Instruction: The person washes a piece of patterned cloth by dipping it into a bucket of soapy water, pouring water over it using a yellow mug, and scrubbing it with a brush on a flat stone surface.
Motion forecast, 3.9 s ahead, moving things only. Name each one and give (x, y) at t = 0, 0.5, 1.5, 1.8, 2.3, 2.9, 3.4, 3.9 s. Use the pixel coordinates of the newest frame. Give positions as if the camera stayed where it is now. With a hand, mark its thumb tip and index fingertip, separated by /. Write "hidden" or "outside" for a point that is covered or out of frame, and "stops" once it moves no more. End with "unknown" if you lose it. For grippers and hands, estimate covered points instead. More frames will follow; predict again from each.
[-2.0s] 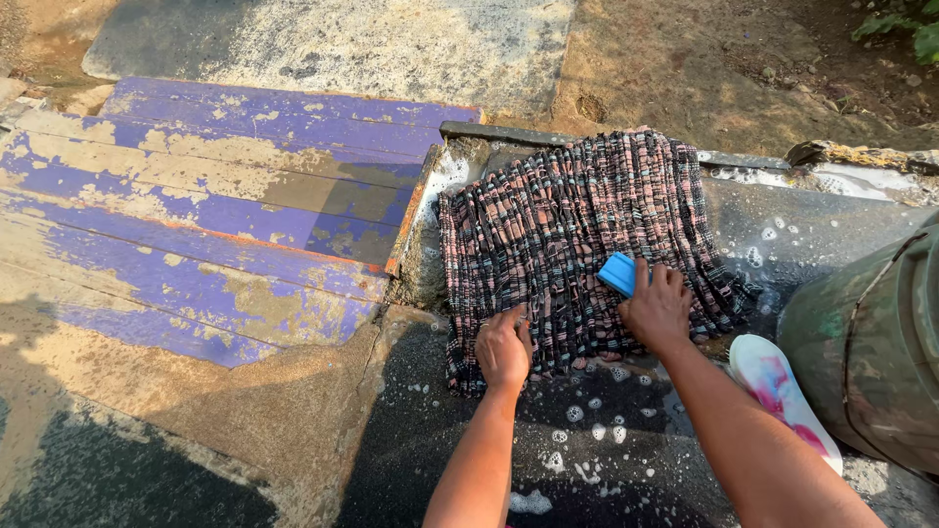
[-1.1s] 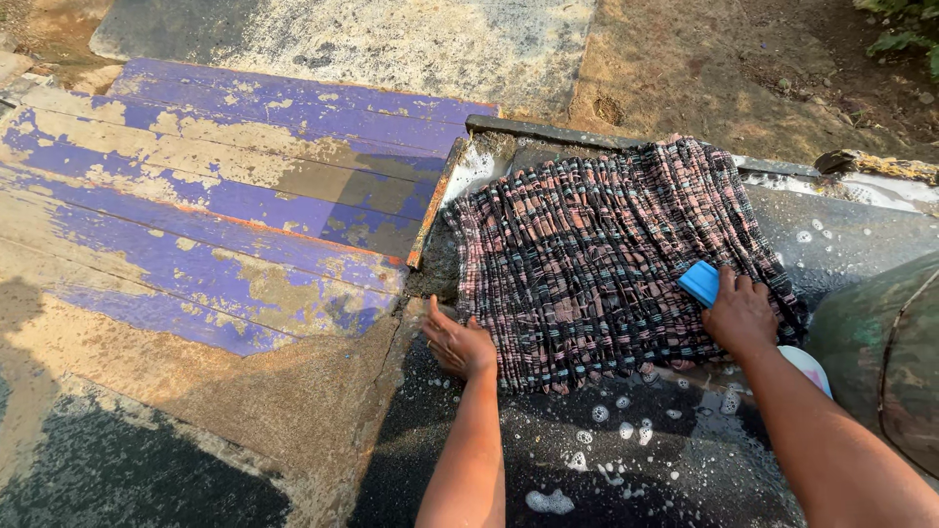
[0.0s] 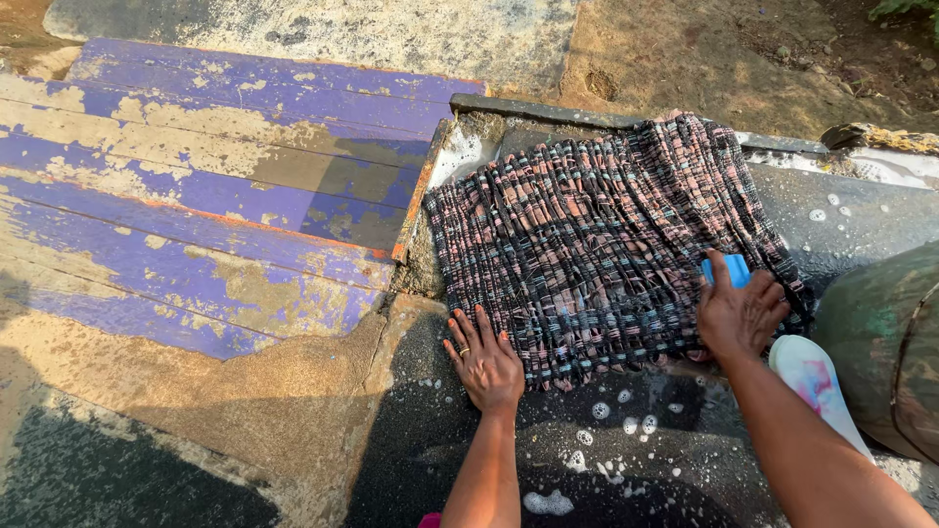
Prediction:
blue soap bar: (726, 273) (616, 252) (491, 268) (500, 249) (600, 318) (591, 282) (548, 301) (705, 247)
left hand: (499, 335)/(476, 309) (493, 337)/(474, 310) (487, 348)/(464, 311) (487, 347)/(466, 311) (505, 337)/(480, 309) (511, 336)/(491, 313) (507, 337)/(491, 315) (561, 288)/(539, 256)
right hand: (701, 280)/(712, 252) (604, 275)/(591, 246) (510, 283)/(478, 263) (509, 265)/(483, 242) (600, 344)/(581, 315) (595, 309)/(571, 279) (556, 315)/(536, 287) (692, 268)/(692, 228)

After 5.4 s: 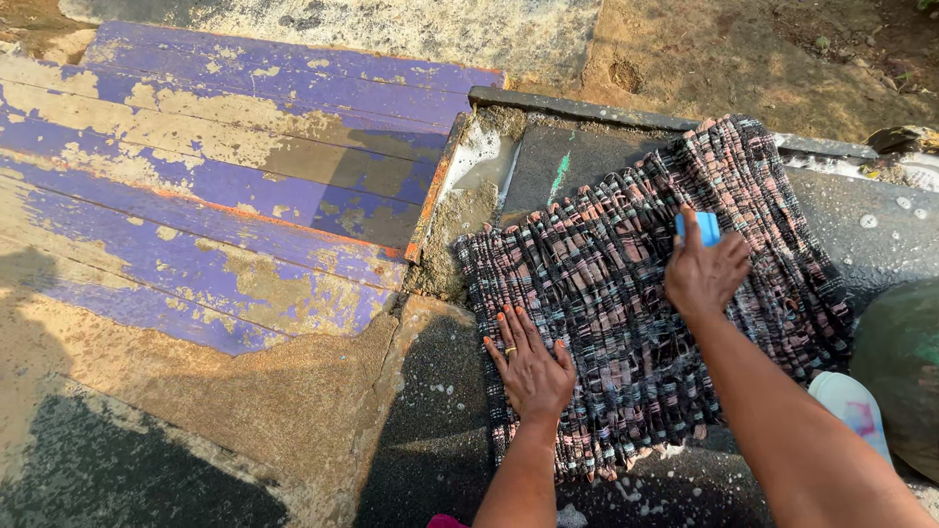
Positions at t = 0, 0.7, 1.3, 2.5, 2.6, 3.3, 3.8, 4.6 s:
patterned woven cloth mat: (653, 298) (653, 298) (653, 298) (660, 300) (656, 297) (596, 282) (588, 281) (565, 296)
blue soap bar: (698, 230) (550, 252) (480, 324) (699, 291) (646, 312) (699, 335) (793, 305) (620, 344)
left hand: (555, 340)/(514, 307) (564, 348)/(550, 316) (562, 364)/(559, 351) (563, 331)/(576, 321) (552, 315)/(539, 307) (685, 360)/(656, 295) (635, 356)/(658, 331) (588, 348)/(559, 317)
right hand: (679, 238)/(682, 207) (549, 270)/(530, 247) (491, 340)/(458, 336) (680, 310)/(686, 273) (636, 332)/(625, 299) (690, 360)/(676, 331) (789, 306)/(810, 283) (620, 353)/(592, 334)

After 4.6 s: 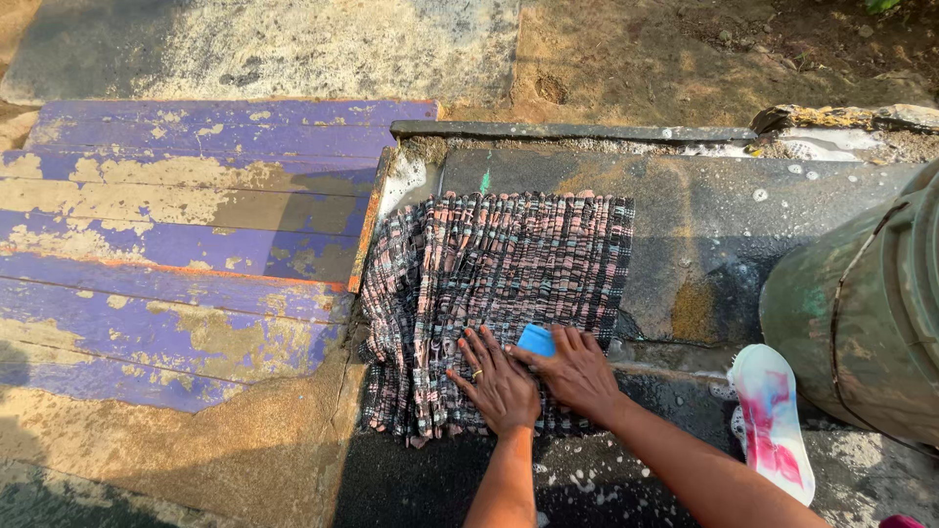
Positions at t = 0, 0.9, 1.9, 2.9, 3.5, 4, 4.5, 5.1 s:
patterned woven cloth mat: (496, 305) (490, 318) (490, 318) (493, 317) (537, 233) (522, 259) stops
blue soap bar: (537, 343) (593, 215) (708, 286) stops
white and pink scrub brush: (772, 422) (772, 422) (772, 422) (772, 422) (772, 422) (772, 422) (772, 422) (679, 412)
left hand: (511, 352)/(481, 327) (502, 352)/(469, 330) (519, 387)/(490, 349) (396, 281)/(372, 287) (411, 244)/(372, 220) (504, 359)/(465, 318) (503, 392)/(472, 357) (545, 383)/(521, 355)
right hand: (537, 351)/(507, 338) (583, 226)/(577, 200) (597, 335)/(622, 301) (576, 267)/(583, 246) (638, 164)/(662, 121) (591, 325)/(599, 284) (689, 351)/(684, 308) (694, 366)/(733, 317)

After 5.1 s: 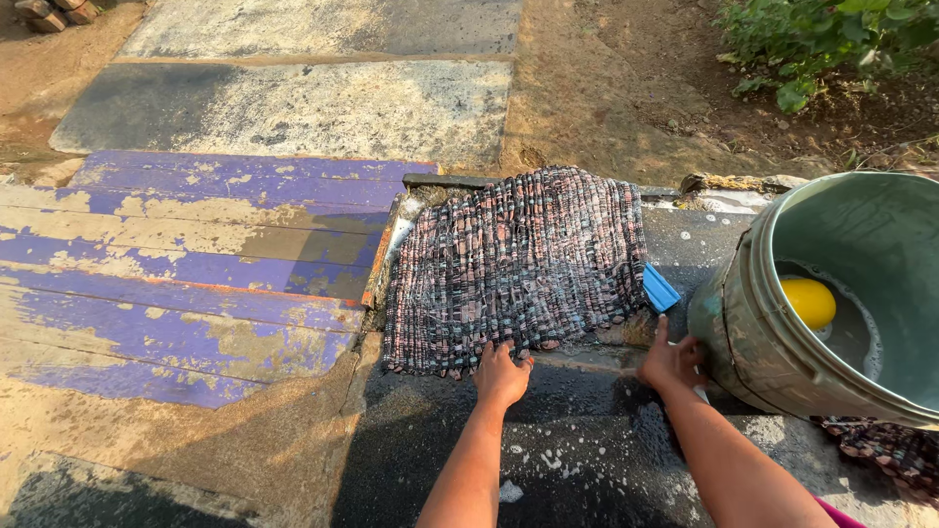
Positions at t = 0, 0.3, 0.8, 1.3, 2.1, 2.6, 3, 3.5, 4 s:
white and pink scrub brush: (617, 366) (585, 353) (481, 341) (398, 347) (495, 317) (521, 307) (526, 317) (532, 316) (450, 327)
left hand: (527, 362)/(508, 343) (543, 362)/(516, 335) (512, 356)/(493, 345) (464, 344)/(437, 331) (467, 391)/(445, 359) (474, 384)/(467, 360) (482, 364)/(482, 370) (496, 375)/(497, 378) (474, 377)/(418, 351)
right hand: (644, 353)/(672, 315) (559, 333)/(562, 282) (464, 333)/(496, 243) (422, 347)/(426, 245) (506, 351)/(531, 296) (539, 341)/(557, 293) (544, 352)/(557, 303) (554, 352)/(562, 308) (468, 362)/(460, 324)

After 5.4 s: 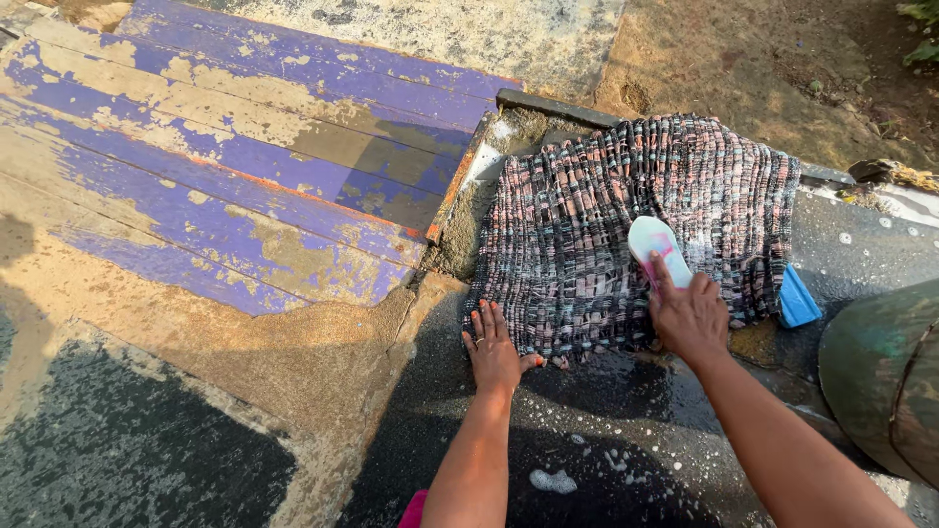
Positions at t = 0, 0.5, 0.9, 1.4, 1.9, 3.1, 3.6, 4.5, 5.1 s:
white and pink scrub brush: (662, 258) (689, 249) (584, 275) (563, 290) (556, 305) (608, 238) (599, 239) (525, 321) (553, 324)
left hand: (543, 361)/(493, 305) (540, 363)/(493, 305) (546, 364)/(493, 305) (547, 363)/(498, 302) (544, 366)/(495, 304) (516, 355)/(477, 318) (483, 350)/(476, 323) (468, 346)/(462, 338) (463, 344)/(462, 336)
right hand: (650, 295)/(654, 251) (668, 280)/(670, 244) (596, 310)/(578, 279) (581, 324)/(558, 293) (568, 337)/(550, 303) (602, 276)/(600, 235) (588, 279)/(588, 239) (542, 357)/(520, 329) (561, 359)/(543, 327)

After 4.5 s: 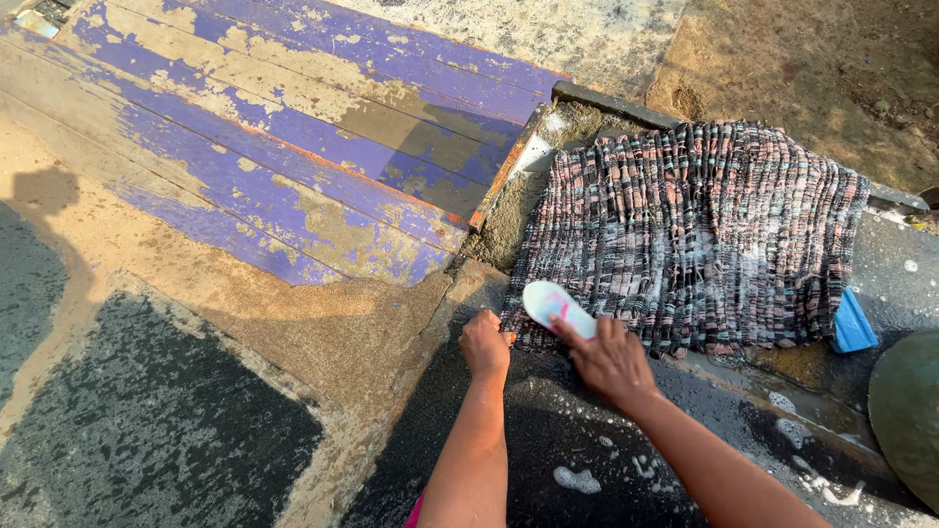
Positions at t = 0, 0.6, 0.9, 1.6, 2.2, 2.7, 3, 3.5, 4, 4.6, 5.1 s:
patterned woven cloth mat: (687, 241) (687, 241) (687, 241) (687, 241) (687, 241) (687, 241) (689, 246) (690, 260) (695, 278) stops
white and pink scrub brush: (562, 314) (591, 319) (622, 301) (546, 327) (591, 294) (610, 289) (770, 235) (708, 267) (725, 247) (656, 251) (676, 242)
left hand: (500, 333)/(494, 325) (495, 331)/(494, 323) (501, 331)/(496, 323) (500, 329)/(493, 321) (620, 315)/(587, 267) (595, 346)/(595, 338) (595, 349)/(596, 338) (600, 385)/(591, 374) (603, 338)/(550, 284) (600, 360)/(544, 300) (600, 355)/(548, 297)
right hand: (576, 351)/(556, 321) (597, 355)/(581, 321) (612, 341)/(620, 304) (542, 370)/(536, 322) (602, 332)/(598, 301) (621, 319)/(616, 280) (745, 260)/(796, 228) (703, 315)/(750, 267) (699, 284)/(747, 255) (638, 284)/(645, 249) (662, 276)/(669, 238)

